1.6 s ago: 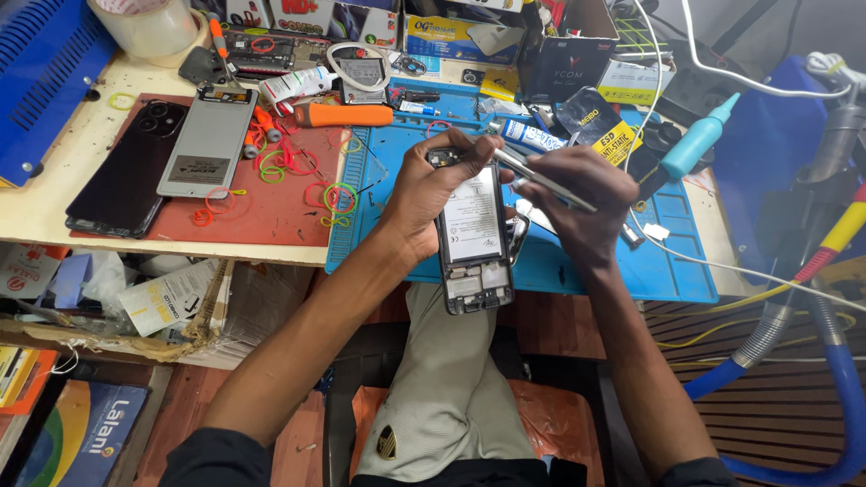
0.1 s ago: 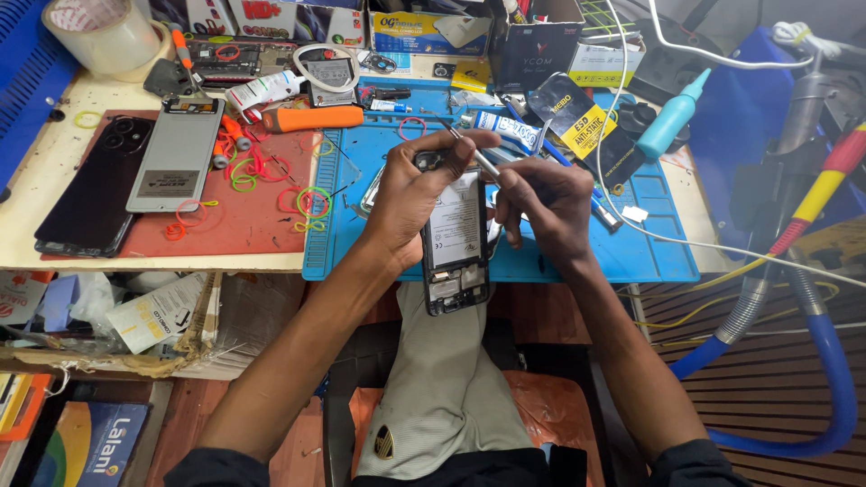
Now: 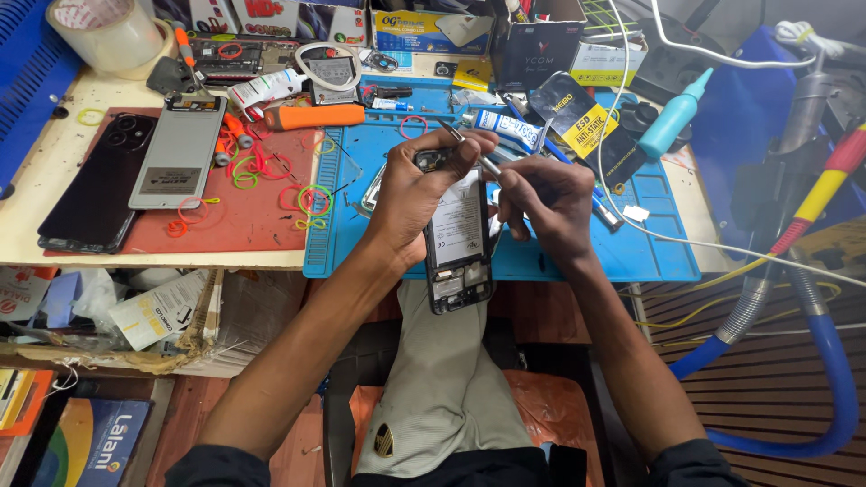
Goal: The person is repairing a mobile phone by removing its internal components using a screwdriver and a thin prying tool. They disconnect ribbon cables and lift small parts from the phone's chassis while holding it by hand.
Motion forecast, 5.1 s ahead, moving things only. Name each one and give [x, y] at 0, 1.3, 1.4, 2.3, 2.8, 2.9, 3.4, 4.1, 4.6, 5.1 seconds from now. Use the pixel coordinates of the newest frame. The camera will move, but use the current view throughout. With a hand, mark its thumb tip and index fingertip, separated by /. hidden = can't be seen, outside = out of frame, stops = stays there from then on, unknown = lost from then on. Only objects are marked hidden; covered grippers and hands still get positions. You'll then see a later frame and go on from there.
opened phone chassis with white battery: [455, 230] [463, 235] [460, 235] [437, 242] [436, 240] [437, 239] [431, 236] [422, 240] [413, 237] [423, 236]
thin metal prying tool: [484, 162] [482, 172] [484, 178] [473, 210] [468, 206] [467, 204] [461, 205] [453, 209] [447, 207] [455, 207]
blue and white glue tube: [507, 127] [507, 127] [507, 127] [507, 127] [507, 127] [507, 127] [507, 127] [507, 127] [547, 113] [539, 156]
left hand: [474, 146]/[487, 152] [472, 149]/[477, 158] [482, 159]/[486, 163] [468, 166]/[476, 180] [465, 164]/[477, 175] [464, 163]/[470, 174] [461, 160]/[460, 173] [450, 156]/[466, 178] [441, 153]/[462, 175] [454, 153]/[471, 175]
right hand: [505, 175]/[492, 174] [515, 161]/[503, 163] [525, 151]/[510, 152] [519, 131]/[517, 131] [525, 162]/[518, 147] [537, 160]/[530, 149] [544, 171]/[544, 158] [525, 158]/[525, 101] [545, 135]/[568, 117] [540, 139]/[511, 119]

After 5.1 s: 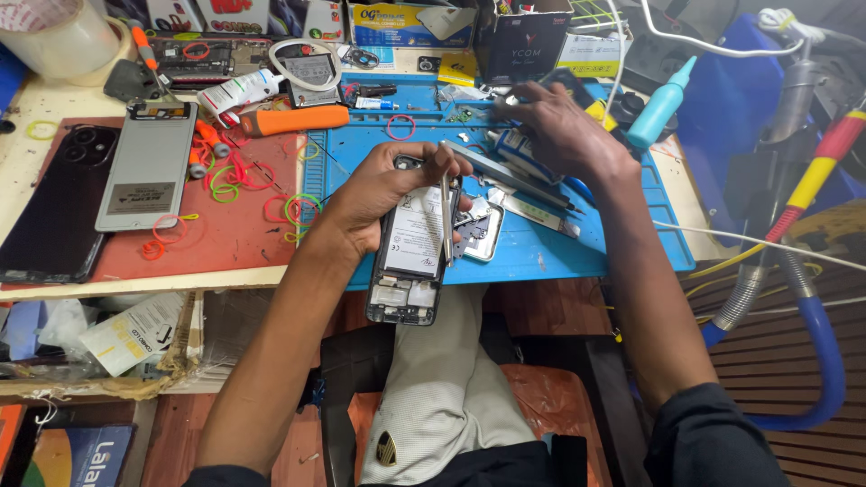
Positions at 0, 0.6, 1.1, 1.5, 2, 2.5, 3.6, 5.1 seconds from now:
black and yellow anti-static packet: [595, 111] [608, 125] [615, 134] [621, 131] [550, 117] hidden hidden [601, 169]
teal squeeze bottle: [659, 110] [659, 110] [659, 110] [659, 110] [650, 103] [634, 126] stops
left hand: [443, 154]/[461, 175] [457, 158]/[471, 176] [457, 157]/[468, 177] [459, 159]/[472, 178] [456, 162]/[470, 180] [456, 163]/[471, 180] [458, 165]/[471, 182] [453, 173]/[467, 186]
right hand: [527, 134]/[497, 114] [554, 129]/[531, 106] [559, 123]/[536, 107] [551, 118]/[530, 109] [565, 94]/[563, 103] [551, 118]/[545, 102] [541, 90]/[549, 83] [474, 148]/[465, 132]

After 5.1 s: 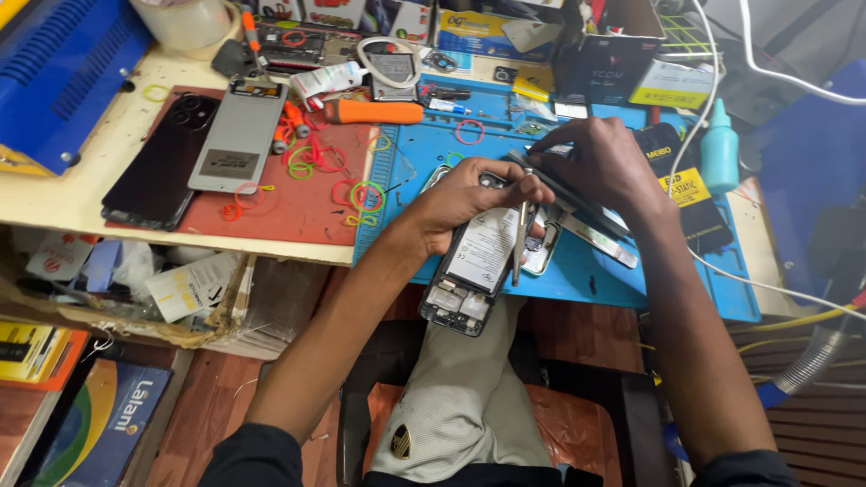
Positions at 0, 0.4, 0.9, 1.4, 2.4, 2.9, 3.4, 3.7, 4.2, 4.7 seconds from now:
opened phone chassis with white battery: [478, 254] [474, 258] [473, 253] [443, 257] [458, 240] [449, 237] [423, 262] [390, 254] [339, 271] [361, 272]
thin metal prying tool: [521, 230] [494, 249] [524, 263] [496, 292] [494, 302] [572, 211] [583, 281] stops
orange-handled screwdriver: [295, 116] [295, 116] [295, 116] [295, 116] [295, 116] [295, 116] [295, 116] [316, 116] [351, 116] [387, 115]
left hand: [528, 182]/[537, 197] [528, 184]/[539, 199] [528, 177]/[538, 196] [488, 180]/[493, 184] [472, 141]/[498, 144] [484, 148]/[499, 147] [463, 217]/[469, 200] [409, 197]/[414, 174] [350, 210]/[359, 186] [375, 210]/[381, 190]
right hand: [545, 161]/[539, 144] [537, 171]/[535, 147] [532, 163]/[522, 139] [495, 154]/[471, 129] [508, 181]/[500, 173] [561, 165]/[571, 151] [455, 150]/[436, 140] [395, 133]/[395, 116] [357, 149]/[367, 131] [385, 120]/[384, 87]

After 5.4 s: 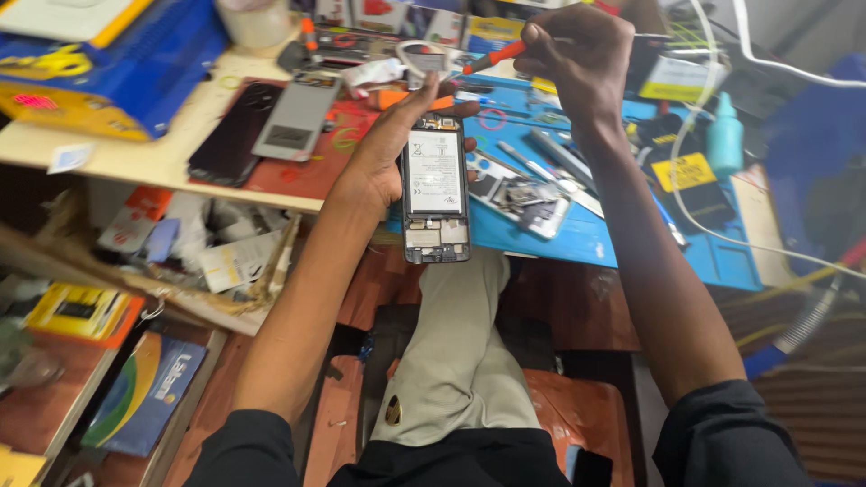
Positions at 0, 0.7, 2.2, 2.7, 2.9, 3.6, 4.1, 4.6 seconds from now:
opened phone chassis with white battery: [436, 189] [503, 169] [497, 178] stops
orange-handled screwdriver: [495, 57] [580, 22] [575, 9] [571, 28] [567, 32] [565, 46] [560, 49] [597, 7]
left hand: [430, 75]/[463, 86] [499, 81]/[527, 84] [515, 62]/[543, 101] [520, 65]/[546, 105] [522, 65]/[546, 104] [522, 58]/[553, 104] [519, 61]/[559, 107] [511, 54]/[543, 108]
right hand: [526, 27]/[530, 27] [598, 45]/[598, 45] [554, 73]/[589, 53] [559, 80]/[582, 65] [556, 84]/[581, 70] [562, 90]/[581, 82] [565, 91]/[577, 84] [609, 58]/[601, 59]

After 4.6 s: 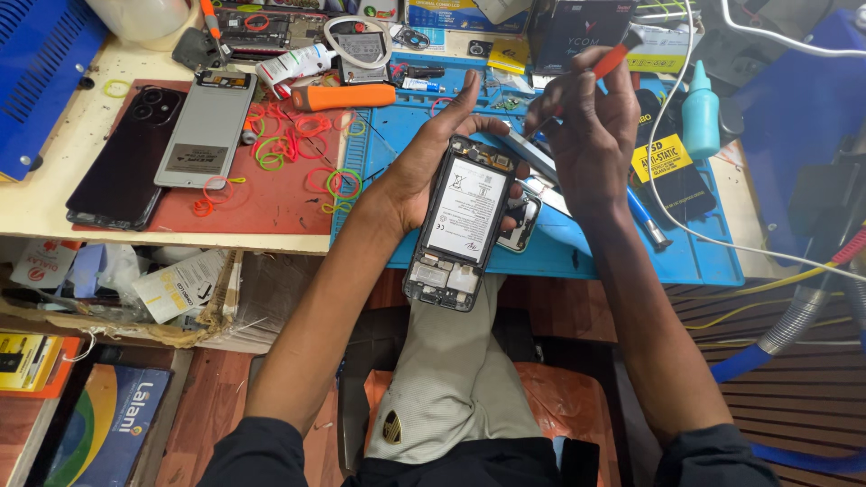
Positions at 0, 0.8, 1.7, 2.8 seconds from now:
orange-handled screwdriver: [595, 73] [515, 166] [541, 140] [533, 144]
left hand: [465, 76]/[509, 130] [457, 72]/[501, 132] [496, 78]/[526, 131] [476, 72]/[534, 133]
right hand: [587, 73]/[575, 71] [476, 170]/[480, 145] [497, 153]/[491, 142] [494, 161]/[496, 152]

